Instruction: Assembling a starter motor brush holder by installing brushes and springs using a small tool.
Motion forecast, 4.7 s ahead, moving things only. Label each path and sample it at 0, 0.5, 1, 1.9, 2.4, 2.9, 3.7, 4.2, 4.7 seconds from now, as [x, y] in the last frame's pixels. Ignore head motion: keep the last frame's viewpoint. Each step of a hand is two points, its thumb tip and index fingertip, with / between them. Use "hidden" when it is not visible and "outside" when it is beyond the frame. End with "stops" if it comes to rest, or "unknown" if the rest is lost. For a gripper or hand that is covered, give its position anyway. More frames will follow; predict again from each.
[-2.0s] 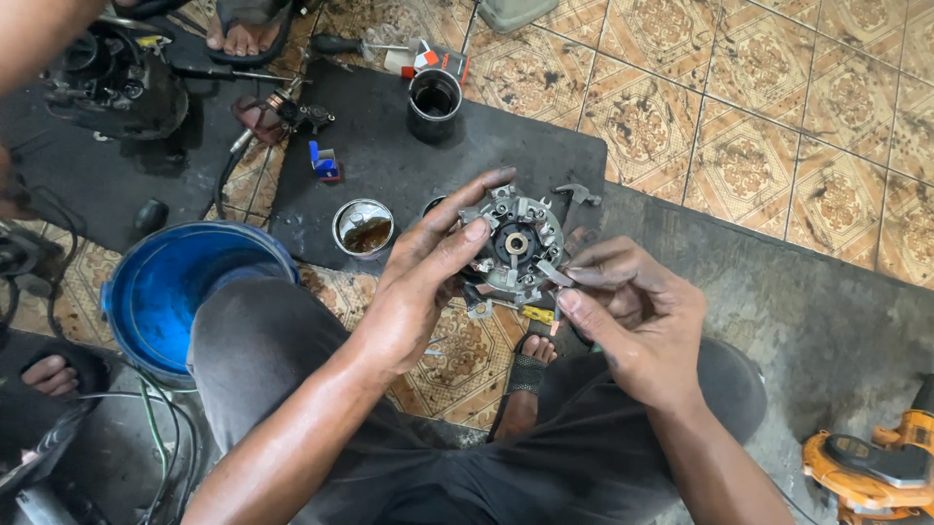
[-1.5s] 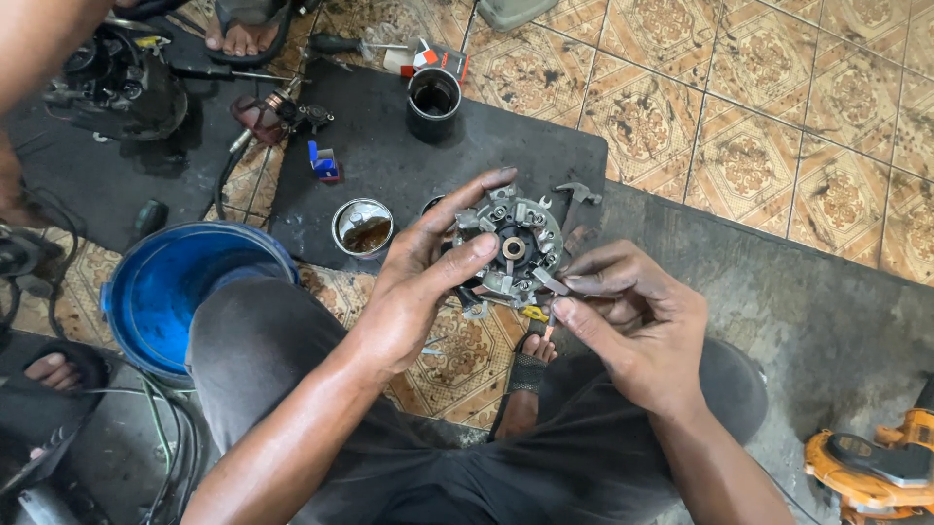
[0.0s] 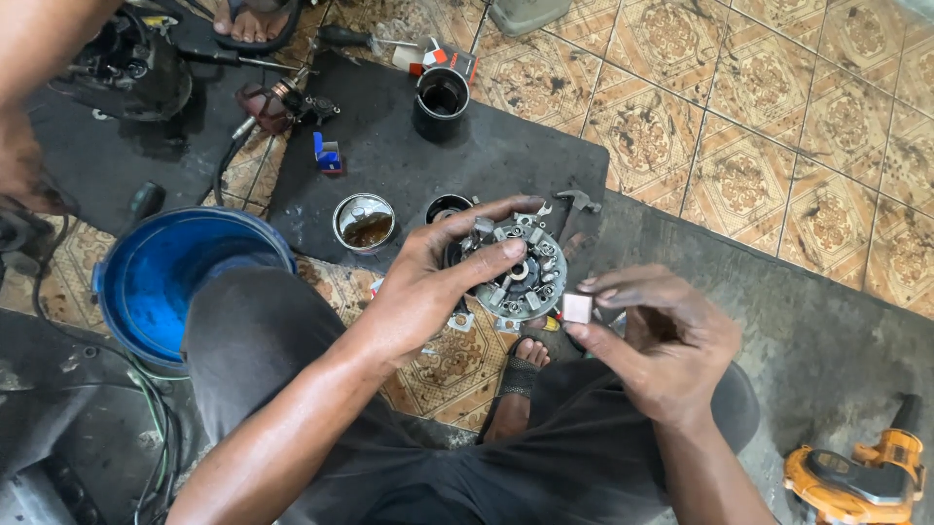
carbon brush with copper lead: [576, 308] [557, 329] [544, 336] [546, 314] [578, 310] [591, 313] [575, 304] [558, 321] [553, 315]
right hand: [580, 332]/[614, 307] [562, 356]/[576, 349] [565, 341]/[588, 305] [577, 330]/[623, 268] [600, 310]/[641, 273] [603, 297]/[607, 282] [581, 322]/[604, 260] [568, 340]/[581, 280] [559, 332]/[591, 279]

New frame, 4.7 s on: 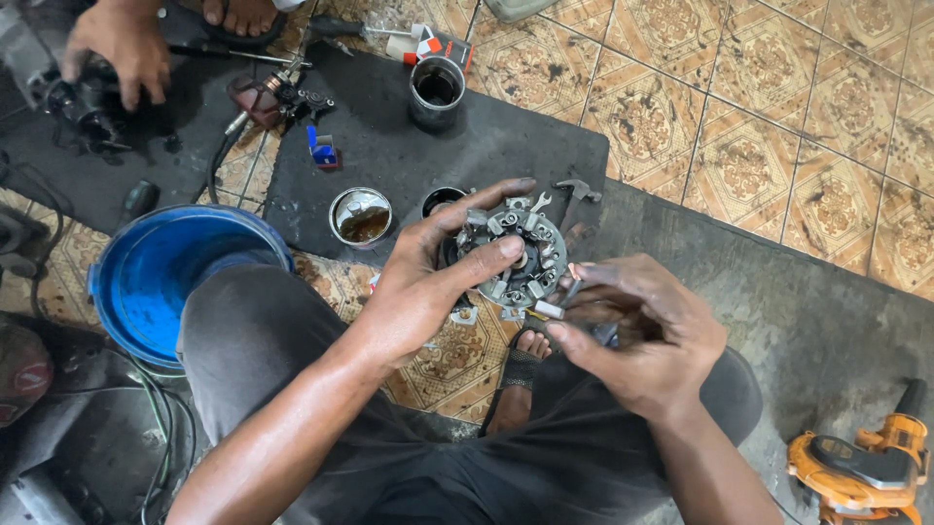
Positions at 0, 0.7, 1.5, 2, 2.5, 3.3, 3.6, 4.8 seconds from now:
left hand: [518, 253]/[531, 192] [527, 271]/[533, 194] [532, 278]/[537, 196] [532, 281]/[536, 196] [535, 285]/[536, 202] [492, 230]/[529, 198] [499, 236]/[532, 200] [492, 228]/[529, 198]
right hand: [555, 327]/[587, 272] [556, 329]/[611, 288] [551, 321]/[610, 307] [545, 327]/[614, 292] [556, 325]/[594, 279] [537, 336]/[574, 281] stops

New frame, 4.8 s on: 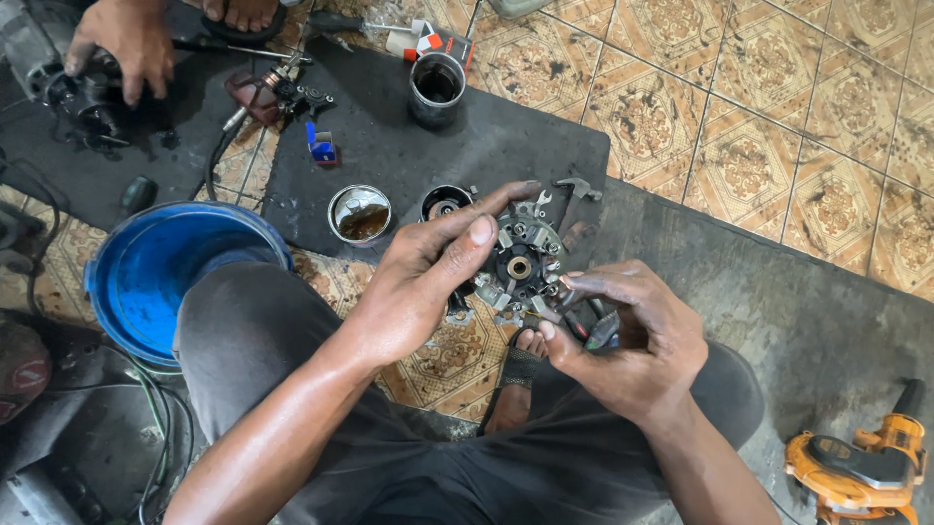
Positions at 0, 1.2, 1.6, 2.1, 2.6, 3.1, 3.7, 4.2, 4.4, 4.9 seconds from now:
round metal starter motor brush holder assembly: [517, 267] [518, 268] [515, 275] [500, 304] [496, 306] [497, 306] [505, 297] stops
carbon brush with copper lead: [547, 312] [549, 311] [569, 322] [586, 322] [584, 322] [583, 322] [566, 324] [555, 314] stops
left hand: [491, 226]/[529, 195] [505, 243]/[530, 194] [525, 264]/[538, 203] [514, 275]/[557, 237] [507, 272]/[559, 245] [510, 275]/[560, 247] [530, 320]/[539, 247] stops
right hand: [539, 329]/[577, 280] [545, 325]/[580, 280] [565, 331]/[605, 283] [586, 331]/[626, 285] [583, 332]/[626, 286] [581, 332]/[622, 286] [575, 341]/[565, 320] [548, 329]/[556, 317] [545, 320]/[555, 319] [551, 328]/[556, 326]

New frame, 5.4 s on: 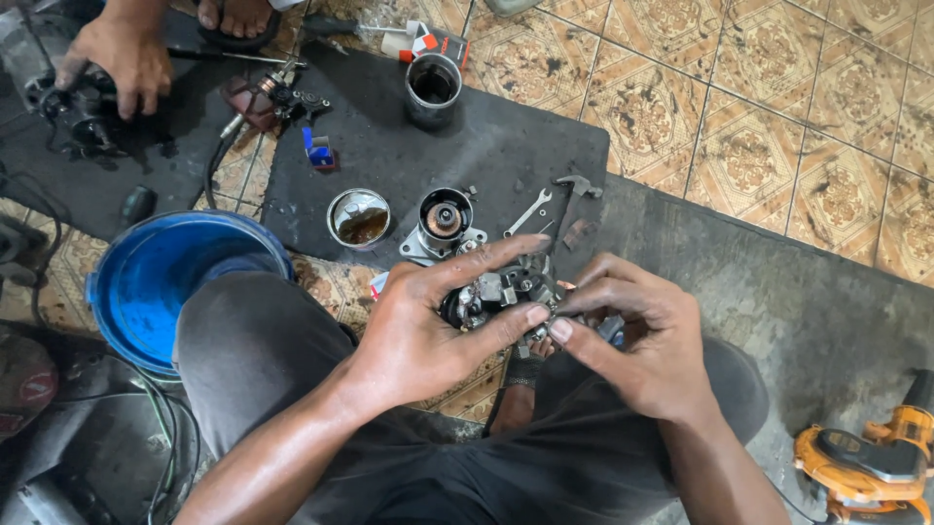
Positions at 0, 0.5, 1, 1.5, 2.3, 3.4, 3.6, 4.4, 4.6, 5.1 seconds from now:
round metal starter motor brush holder assembly: [499, 293] [505, 300] [506, 304] [501, 321] [502, 333] [490, 279] [487, 277] [491, 277] [496, 282] [493, 295]
carbon brush with copper lead: [556, 314] [560, 321] [563, 322] [552, 341] [543, 338] [584, 327] [549, 315] [528, 334] [539, 344] [538, 360]
left hand: [528, 323]/[534, 246] [532, 333]/[541, 256] [530, 332]/[541, 256] [522, 313]/[536, 273] [522, 317]/[538, 289] [499, 257]/[516, 220] [499, 254]/[511, 217] [516, 291]/[508, 213] [517, 319]/[519, 218] [501, 326]/[520, 230]
right hand: [558, 332]/[561, 325] [563, 339]/[571, 336] [561, 338]/[566, 320] [550, 344]/[553, 332] [543, 345]/[543, 334] [574, 355]/[596, 317] [552, 347]/[579, 312] [529, 350]/[568, 323] [538, 354]/[582, 331] [539, 374]/[575, 346]

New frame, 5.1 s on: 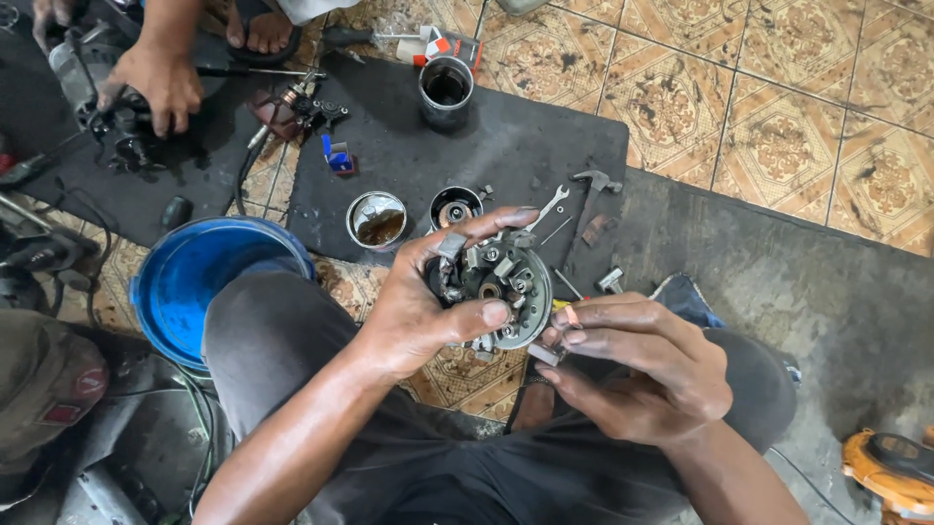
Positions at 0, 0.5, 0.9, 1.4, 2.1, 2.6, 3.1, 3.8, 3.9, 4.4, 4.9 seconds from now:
round metal starter motor brush holder assembly: [496, 289] [494, 295] [499, 291] [503, 273] [512, 267] stops
carbon brush with copper lead: [544, 353] [547, 365] [550, 370] [545, 332] [584, 326] [587, 320] [584, 317] [556, 316] [555, 314] stops
left hand: [503, 318]/[523, 225] [506, 328]/[530, 235] [513, 310]/[531, 223] [522, 279]/[523, 208] [464, 233]/[513, 196] [462, 231]/[518, 198] [476, 237]/[517, 197] [499, 260]/[519, 198] stops
right hand: [547, 367]/[579, 338] [548, 376]/[577, 348] [560, 394]/[580, 344] [551, 348]/[562, 304] [610, 324]/[580, 283] [612, 322]/[582, 279] [608, 317]/[584, 278] [578, 311]/[574, 268] [578, 309]/[573, 269] [579, 304]/[576, 287] [550, 332]/[569, 299]

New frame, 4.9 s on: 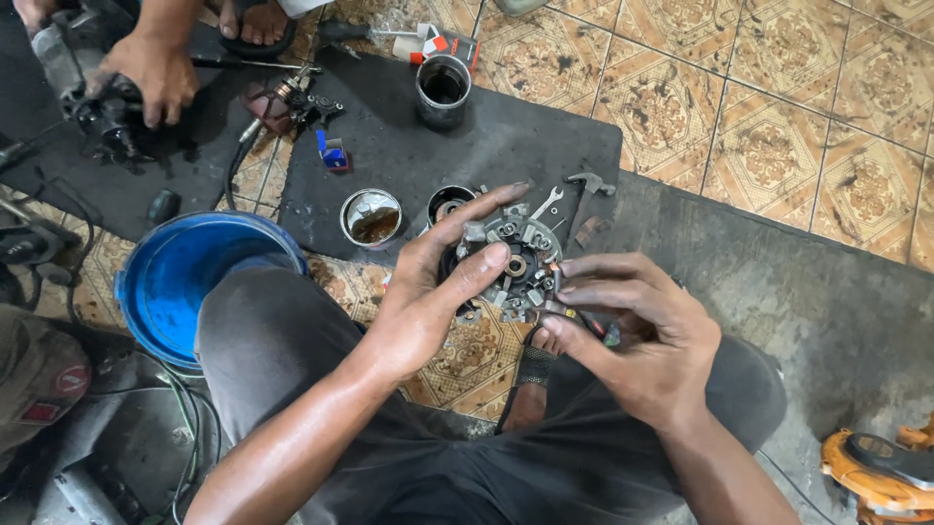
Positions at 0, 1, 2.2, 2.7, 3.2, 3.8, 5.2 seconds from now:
round metal starter motor brush holder assembly: [514, 264] [500, 266] [499, 269] [499, 268] [513, 287] [509, 287] [515, 305]
carbon brush with copper lead: [559, 308] [547, 317] [564, 314] [568, 315] [606, 310] [606, 320] [560, 322]
left hand: [504, 256]/[522, 196] [533, 292]/[517, 208] [518, 276]/[518, 210] [520, 281]/[517, 209] [525, 310]/[540, 231] [516, 300]/[538, 230] [538, 299]/[551, 260]
right hand: [549, 331]/[569, 298] [544, 338]/[565, 317] [574, 327]/[592, 312] [579, 326]/[595, 311] [624, 317]/[645, 302] [628, 325]/[640, 306] [561, 338]/[561, 311]

